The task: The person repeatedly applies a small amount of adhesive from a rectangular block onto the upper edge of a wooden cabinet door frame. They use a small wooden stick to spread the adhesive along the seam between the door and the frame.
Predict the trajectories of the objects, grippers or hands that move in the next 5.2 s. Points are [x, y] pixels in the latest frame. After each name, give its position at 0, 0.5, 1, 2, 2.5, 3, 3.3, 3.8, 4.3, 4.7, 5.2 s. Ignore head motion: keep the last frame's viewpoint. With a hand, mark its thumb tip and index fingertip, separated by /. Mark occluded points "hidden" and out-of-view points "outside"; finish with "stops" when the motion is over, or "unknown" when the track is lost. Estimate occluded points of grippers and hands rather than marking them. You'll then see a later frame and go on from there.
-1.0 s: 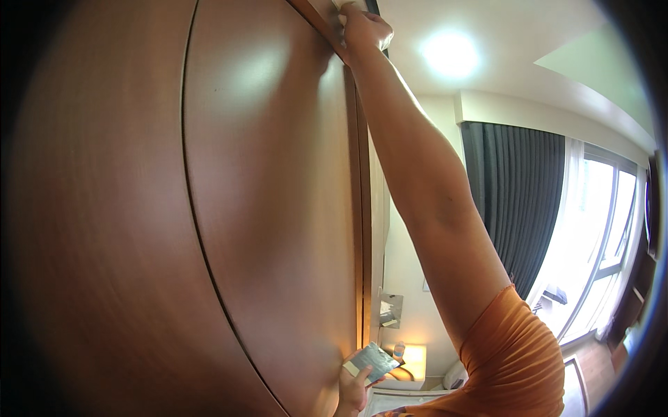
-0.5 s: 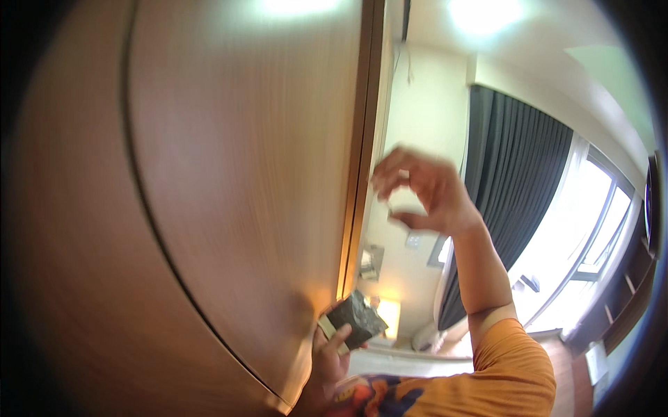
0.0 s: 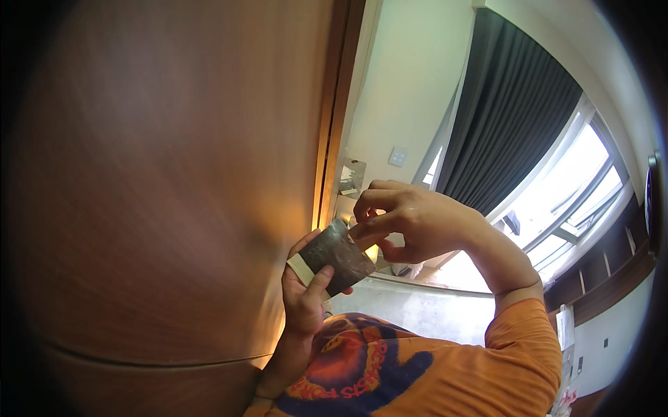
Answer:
small flat wooden spreader stick: [360, 236] [439, 105] hidden hidden hidden hidden hidden [388, 198] [367, 247] [382, 224] [366, 231]
left hand: [330, 266]/[320, 231] [331, 263]/[318, 232] [329, 260]/[319, 231] [329, 256]/[320, 229] [330, 257]/[319, 228] [330, 256]/[318, 227] [331, 257]/[320, 228] [317, 266]/[318, 234] [316, 264]/[316, 230] [335, 263]/[318, 228] [332, 265]/[317, 232]
right hand: [383, 243]/[358, 241] [448, 132]/[431, 99] unknown

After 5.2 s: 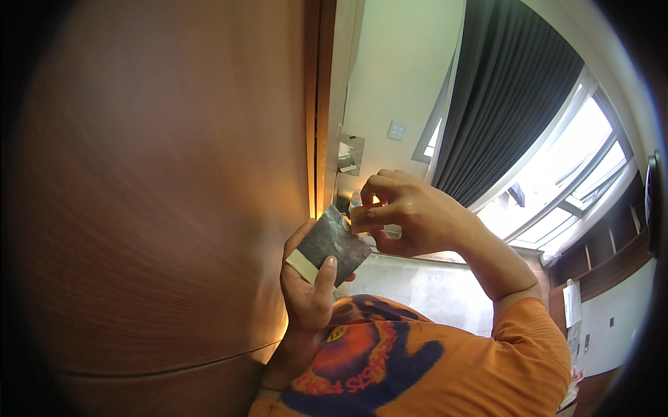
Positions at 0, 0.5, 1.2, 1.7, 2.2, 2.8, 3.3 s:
dark rectangular adhesive block with a cream edge: [328, 249] [326, 255] [314, 281] [317, 297] [322, 290] [315, 299] [317, 300]
small flat wooden spreader stick: [366, 218] [394, 199] [342, 265] [374, 271] [382, 266] outside hidden
left hand: [332, 258]/[314, 222] [329, 265]/[305, 238] [292, 297]/[300, 251] [311, 313]/[296, 260] [319, 303]/[300, 254] [318, 307]/[310, 275] [321, 306]/[318, 277]
right hand: [379, 229]/[358, 228] [403, 195]/[392, 195] [355, 263]/[342, 268] [391, 268]/[371, 287] [398, 272]/[379, 282] outside unknown

